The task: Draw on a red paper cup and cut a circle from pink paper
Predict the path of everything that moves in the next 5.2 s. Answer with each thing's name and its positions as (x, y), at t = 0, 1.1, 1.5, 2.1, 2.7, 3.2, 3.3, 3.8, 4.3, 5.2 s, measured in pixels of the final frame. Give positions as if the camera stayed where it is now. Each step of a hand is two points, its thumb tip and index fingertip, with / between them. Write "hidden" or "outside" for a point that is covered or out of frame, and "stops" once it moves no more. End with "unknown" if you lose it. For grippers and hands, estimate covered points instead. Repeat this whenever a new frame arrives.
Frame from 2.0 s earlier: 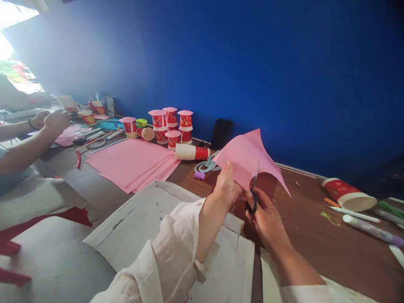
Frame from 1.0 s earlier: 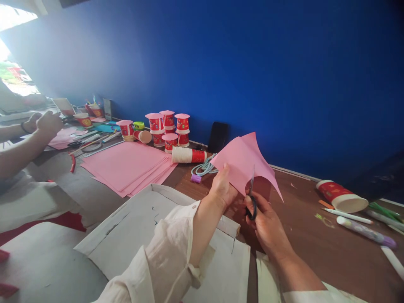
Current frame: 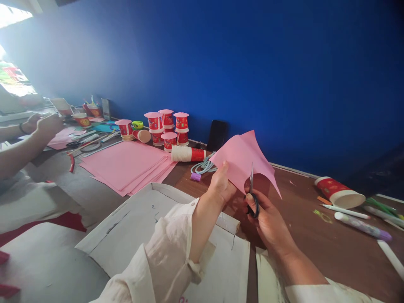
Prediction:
pink paper sheet with a curved cutout: (242, 158) (242, 158) (242, 158) (242, 158) (244, 159) (246, 159) (247, 160) (249, 164) stops
left hand: (225, 161)/(233, 159) (226, 159)/(231, 157) (225, 159)/(232, 156) (225, 158)/(230, 156) (224, 159)/(229, 156) (237, 167)/(243, 165) (237, 167)/(243, 166) (242, 170)/(247, 170) stops
right hand: (247, 195)/(244, 189) (247, 195)/(244, 190) (249, 196)/(245, 189) (249, 196)/(244, 190) (250, 197)/(245, 191) (248, 196)/(242, 189) (249, 196)/(243, 189) (254, 195)/(247, 188) stops

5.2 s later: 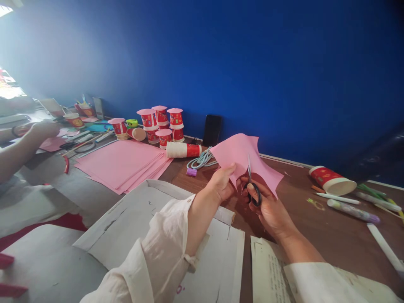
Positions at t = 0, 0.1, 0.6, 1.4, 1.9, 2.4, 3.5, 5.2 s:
right hand: (248, 184)/(242, 179) (248, 184)/(242, 179) (249, 184)/(243, 179) (250, 185)/(243, 180) (251, 187)/(244, 182) (251, 187)/(245, 181) (251, 184)/(246, 178) (245, 190)/(235, 188)

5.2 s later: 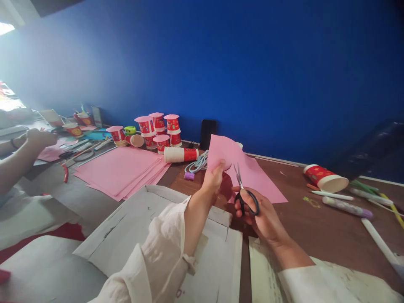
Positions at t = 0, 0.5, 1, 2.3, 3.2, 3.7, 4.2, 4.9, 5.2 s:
pink paper sheet with a curved cutout: hidden (244, 167) (247, 167) (251, 163) stops
right hand: (240, 190)/(232, 189) (238, 191)/(230, 194) (239, 185)/(231, 186) (244, 185)/(238, 182) stops

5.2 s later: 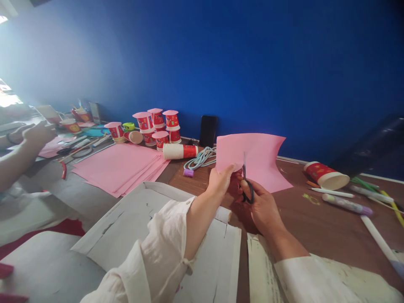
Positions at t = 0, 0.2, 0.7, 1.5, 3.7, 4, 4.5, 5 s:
pink paper sheet with a curved cutout: (251, 160) (251, 160) (251, 160) (250, 160) (243, 160) (244, 159) (241, 159) hidden
left hand: (236, 165)/(238, 169) (237, 165)/(239, 169) (236, 165)/(237, 168) (237, 164)/(238, 168) (234, 160)/(228, 163) stops

